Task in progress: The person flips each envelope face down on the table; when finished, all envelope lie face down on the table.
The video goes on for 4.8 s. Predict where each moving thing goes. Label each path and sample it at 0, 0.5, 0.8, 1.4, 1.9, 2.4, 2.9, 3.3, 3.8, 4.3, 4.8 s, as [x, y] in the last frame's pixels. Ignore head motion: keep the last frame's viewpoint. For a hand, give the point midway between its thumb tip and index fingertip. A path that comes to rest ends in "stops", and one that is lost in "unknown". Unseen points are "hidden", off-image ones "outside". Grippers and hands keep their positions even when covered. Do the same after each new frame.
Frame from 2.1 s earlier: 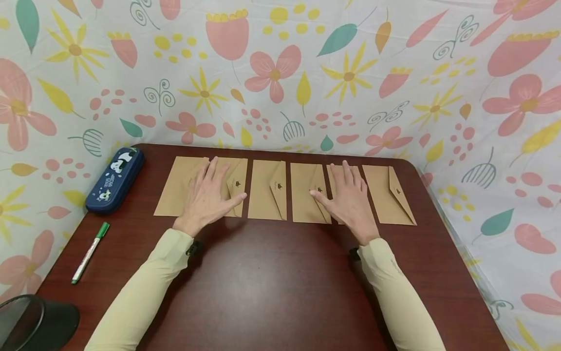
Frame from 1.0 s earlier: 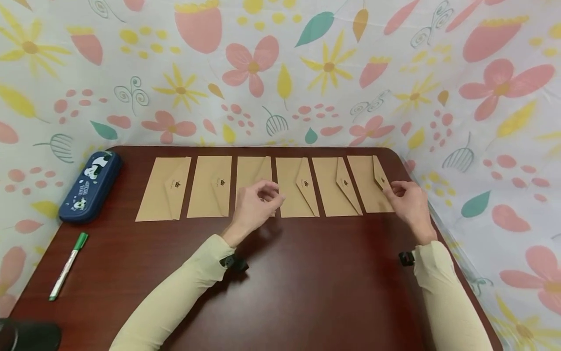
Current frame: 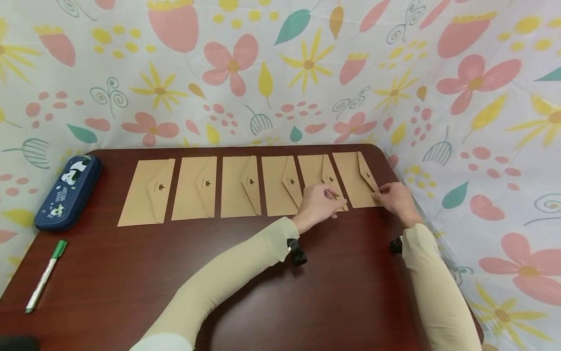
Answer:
brown paper envelope: [357, 179] [360, 179] [363, 179] [370, 177] [371, 176] [369, 174] [374, 172] [376, 170] [372, 168] stops
left hand: [352, 198] [366, 194] [368, 192] [375, 195] [375, 185] [374, 185] [373, 187] [381, 189] [394, 179] [386, 183] [380, 185]
right hand: [385, 193] [392, 193] [398, 195] [407, 195] [403, 192] [397, 189] [402, 186] [403, 181] [394, 182] [380, 190] [387, 188]

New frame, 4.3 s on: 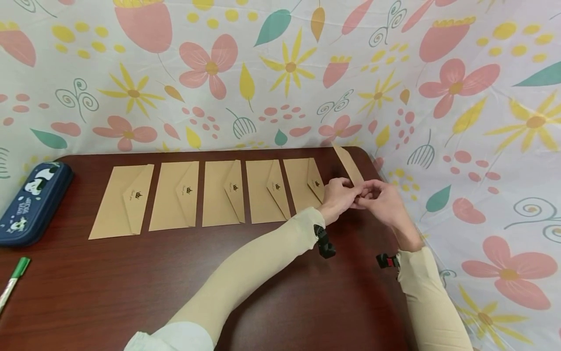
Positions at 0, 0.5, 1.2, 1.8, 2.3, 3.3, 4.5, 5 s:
brown paper envelope: [352, 171] [353, 174] [355, 179] [349, 184] stops
left hand: [371, 187] [365, 189] [360, 198] [351, 202] [352, 201] [352, 187] [314, 192] [310, 193]
right hand: [366, 194] [372, 192] [380, 193] [376, 197] [376, 198] [363, 193] [336, 210] [341, 206]

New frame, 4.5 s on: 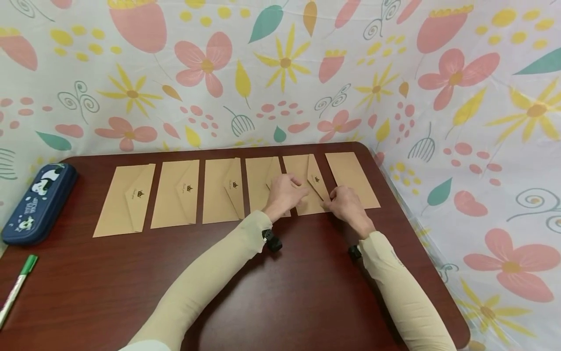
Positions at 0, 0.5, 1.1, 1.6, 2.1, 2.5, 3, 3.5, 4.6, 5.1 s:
brown paper envelope: [307, 183] [308, 184] [314, 180] [316, 178] [314, 178] [314, 177] [317, 177] [321, 175] [312, 165] [309, 167]
left hand: [313, 188] [309, 189] [310, 189] [315, 186] [316, 185] [315, 186] [314, 191] [318, 194] [337, 184] [328, 190]
right hand: [336, 205] [341, 202] [348, 200] [350, 200] [344, 193] [341, 194] [345, 192] [347, 187] [329, 193] [324, 195]

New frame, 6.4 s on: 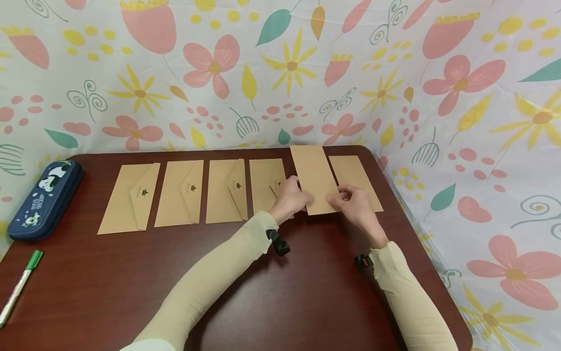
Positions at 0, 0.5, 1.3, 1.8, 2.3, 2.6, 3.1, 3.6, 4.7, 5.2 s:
left hand: [318, 191] [313, 206] [317, 205] [316, 204] [317, 187] [304, 188] [284, 191] [273, 191] stops
right hand: [342, 193] [341, 198] [343, 203] [343, 204] [324, 197] [308, 206] [294, 210] [298, 210] [307, 199] [308, 198]

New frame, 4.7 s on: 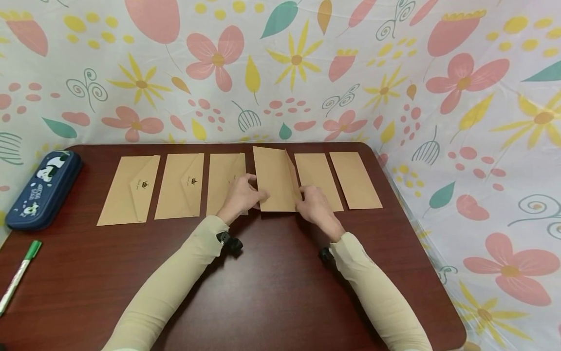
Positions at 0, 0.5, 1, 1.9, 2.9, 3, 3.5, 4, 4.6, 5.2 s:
brown paper envelope: [277, 180] [280, 179] [278, 178] [281, 176] [274, 162] [273, 161] [277, 165] [277, 169] [276, 175] [278, 179]
left hand: [271, 185] [275, 183] [273, 183] [279, 189] [293, 184] [291, 186] [288, 183] [282, 184] [272, 185] [272, 195]
right hand: [307, 194] [309, 193] [302, 194] [303, 189] [286, 189] [285, 189] [291, 186] [301, 187] stops

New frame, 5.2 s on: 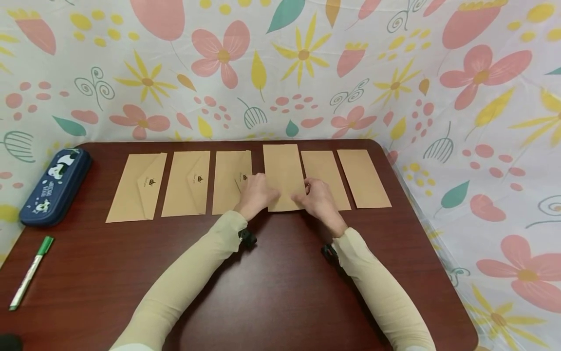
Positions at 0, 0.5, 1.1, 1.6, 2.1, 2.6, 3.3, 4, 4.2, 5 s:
left hand: [278, 193] [278, 195] [280, 197] [281, 197] [279, 188] [251, 186] [227, 183] [224, 185] [225, 185] [230, 184]
right hand: [307, 189] [307, 192] [308, 200] [305, 193] [297, 188] [268, 191] [256, 205] [267, 202] [267, 200] [269, 188]

